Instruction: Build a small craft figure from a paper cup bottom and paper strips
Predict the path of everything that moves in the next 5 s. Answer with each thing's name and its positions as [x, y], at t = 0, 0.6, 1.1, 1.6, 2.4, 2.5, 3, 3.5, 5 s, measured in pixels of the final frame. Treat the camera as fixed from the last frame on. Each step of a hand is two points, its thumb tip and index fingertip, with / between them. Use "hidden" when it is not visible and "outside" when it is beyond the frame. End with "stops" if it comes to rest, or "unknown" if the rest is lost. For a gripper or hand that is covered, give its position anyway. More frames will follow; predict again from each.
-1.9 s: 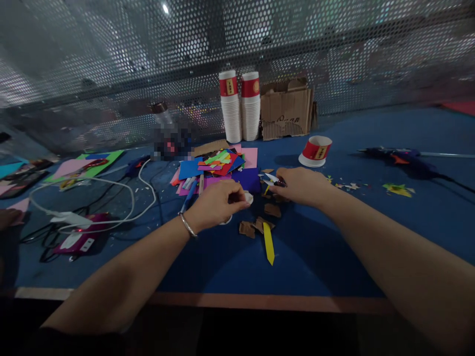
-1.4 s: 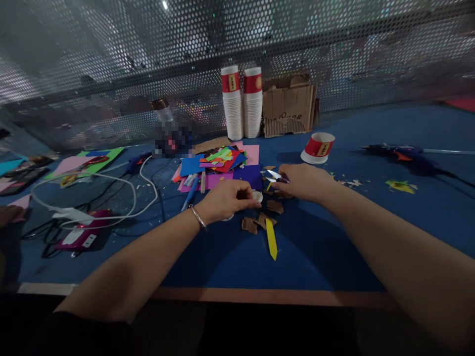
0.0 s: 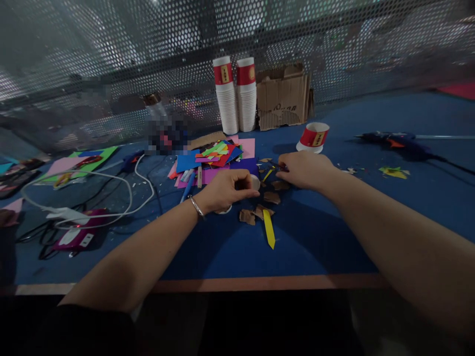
yellow paper strip: [269, 228] [269, 228] [269, 228] [269, 228] [269, 228] [269, 228] [269, 226] [239, 173] [239, 165]
small dark red scissors: [282, 166] [280, 165] [279, 166] [280, 166] [278, 167] [278, 167] [278, 166] [273, 157] [258, 173]
left hand: [262, 195]/[249, 193] [243, 181]/[245, 182] [247, 189]/[246, 188] [248, 180]/[244, 182] [280, 229]/[267, 211] [277, 231]/[266, 213] [268, 218]/[265, 208] [239, 168]/[232, 148] [244, 165]/[230, 152]
right hand: [280, 173]/[283, 170] [276, 168]/[283, 170] [278, 171]/[284, 172] [278, 171]/[283, 172] [277, 173]/[282, 175] [277, 173]/[282, 175] [277, 172]/[281, 173] [267, 160]/[275, 163] [247, 183]/[260, 183]

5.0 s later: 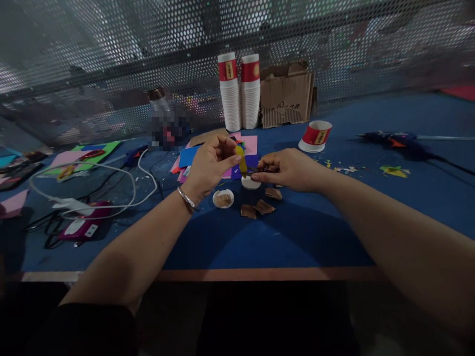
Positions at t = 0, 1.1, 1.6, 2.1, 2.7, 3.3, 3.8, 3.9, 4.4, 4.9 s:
yellow paper strip: [242, 160] [242, 167] [245, 168] [246, 165] [239, 161] [245, 157] [248, 163] [249, 163] [250, 166] [256, 170]
small dark red scissors: [260, 169] [258, 157] [257, 157] [259, 156] [257, 152] [258, 153] [257, 153] [257, 153] stops
left hand: [247, 160]/[233, 148] [250, 162]/[237, 149] [250, 162]/[237, 153] [252, 163]/[244, 158] [250, 168]/[241, 159] [252, 161]/[247, 164] [252, 169]/[249, 172] [253, 170]/[248, 172] [259, 166]/[253, 169] [266, 168]/[253, 173]
right hand: [250, 178]/[261, 179] [252, 158]/[266, 171] [252, 158]/[270, 173] [253, 155]/[267, 171] [253, 155]/[264, 168] [253, 156]/[266, 169] stops

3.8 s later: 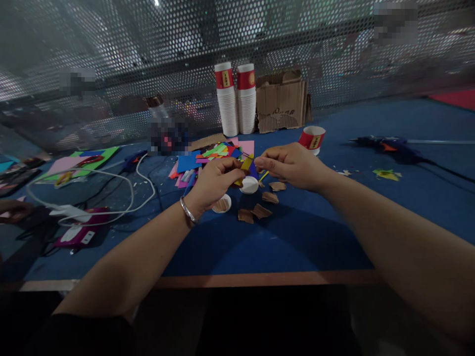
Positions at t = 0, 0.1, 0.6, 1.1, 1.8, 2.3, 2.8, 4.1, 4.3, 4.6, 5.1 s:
yellow paper strip: [245, 168] [245, 168] [246, 171] [251, 175] [249, 177] [242, 174] [242, 170] [243, 179] [243, 177] [247, 191] [238, 195]
small dark red scissors: [253, 158] [253, 158] [253, 159] [251, 162] [253, 164] [257, 169] [259, 170] [275, 169] [274, 165] [275, 168] [276, 169]
left hand: [249, 174]/[246, 177] [249, 175]/[245, 177] [256, 171]/[249, 174] [262, 173]/[250, 178] [255, 177]/[248, 178] [253, 177]/[244, 177] [252, 174]/[241, 176] [252, 181]/[243, 173] [252, 178]/[240, 173] [253, 195]/[250, 175] [242, 197]/[244, 185]
right hand: [251, 161]/[262, 175] [250, 161]/[262, 175] [250, 161]/[261, 175] [249, 163]/[262, 177] [249, 167]/[264, 180] [250, 167]/[263, 181] [251, 166]/[264, 179] [267, 171]/[280, 175] [263, 169]/[278, 174] [265, 171]/[279, 175] [266, 174]/[280, 177]

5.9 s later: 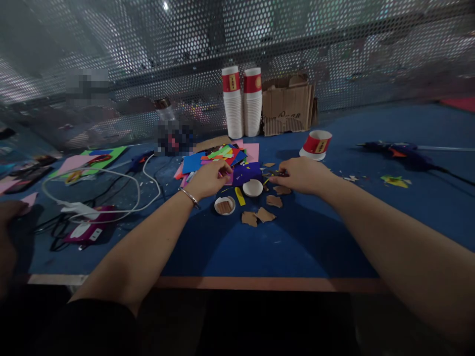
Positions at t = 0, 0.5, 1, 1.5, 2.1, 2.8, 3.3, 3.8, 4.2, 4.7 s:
small dark red scissors: [281, 173] [281, 174] [281, 175] hidden hidden hidden hidden hidden hidden [290, 183]
blue marker pen: hidden [192, 192] [194, 192] [261, 160] [280, 157] [288, 161] [262, 187] [265, 188] [276, 197] [276, 207]
left hand: [226, 178]/[230, 174] [197, 169]/[196, 168] [200, 188]/[195, 186] [244, 171]/[244, 166] [264, 172]/[252, 180] [245, 157]/[242, 161] [259, 164]/[249, 175] [258, 161]/[253, 177] [259, 164]/[258, 178] [257, 175]/[266, 185]
right hand: [271, 178]/[283, 179] [274, 179]/[284, 179] [276, 181]/[285, 180] [255, 163]/[259, 171] [265, 144]/[267, 163] [271, 154]/[286, 170] [255, 195]/[275, 200] [254, 197]/[272, 209] [248, 200]/[278, 212] [241, 203]/[278, 222]

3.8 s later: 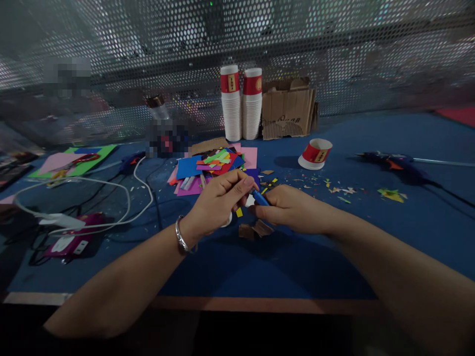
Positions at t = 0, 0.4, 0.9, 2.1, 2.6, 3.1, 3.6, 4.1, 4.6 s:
yellow paper strip: [238, 211] [238, 211] hidden [240, 210] [230, 183] [257, 255] [251, 244] stops
blue marker pen: [264, 204] [276, 219] [277, 232] [271, 195] [270, 202] [260, 210] [296, 216] [287, 237] [284, 238]
left hand: [258, 177]/[252, 192] [260, 184]/[258, 195] [258, 198]/[266, 206] [242, 213]/[234, 201] [228, 182]/[225, 179] [247, 242]/[248, 242] [274, 297]/[269, 261] [268, 306]/[272, 268] [264, 301]/[273, 269]
right hand: [252, 213]/[271, 226] [247, 222]/[278, 234] [240, 228]/[278, 246] [252, 193]/[245, 192] [248, 210]/[245, 199] [250, 219]/[246, 208] [259, 209]/[252, 213] [264, 232]/[268, 239] [263, 234]/[266, 241]

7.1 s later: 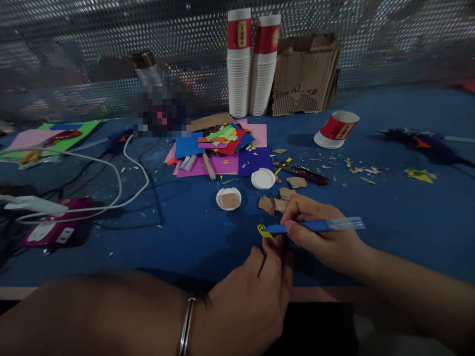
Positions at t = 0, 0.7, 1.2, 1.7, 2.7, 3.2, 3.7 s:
yellow paper strip: [266, 233] [273, 246] [274, 248] [277, 254] [203, 191] [204, 184] [204, 184]
blue marker pen: [313, 226] [334, 196] [311, 176] [303, 181] [295, 179] stops
left hand: [283, 290]/[294, 255] [285, 265]/[267, 227] [279, 259]/[275, 240] [277, 260]/[271, 251] [199, 185]/[202, 190] [208, 172]/[212, 177] [206, 143]/[207, 136]
right hand: [282, 221]/[287, 231] [301, 184]/[304, 192] [282, 171]/[284, 173] [279, 176]/[280, 177] [277, 174]/[271, 170] stops

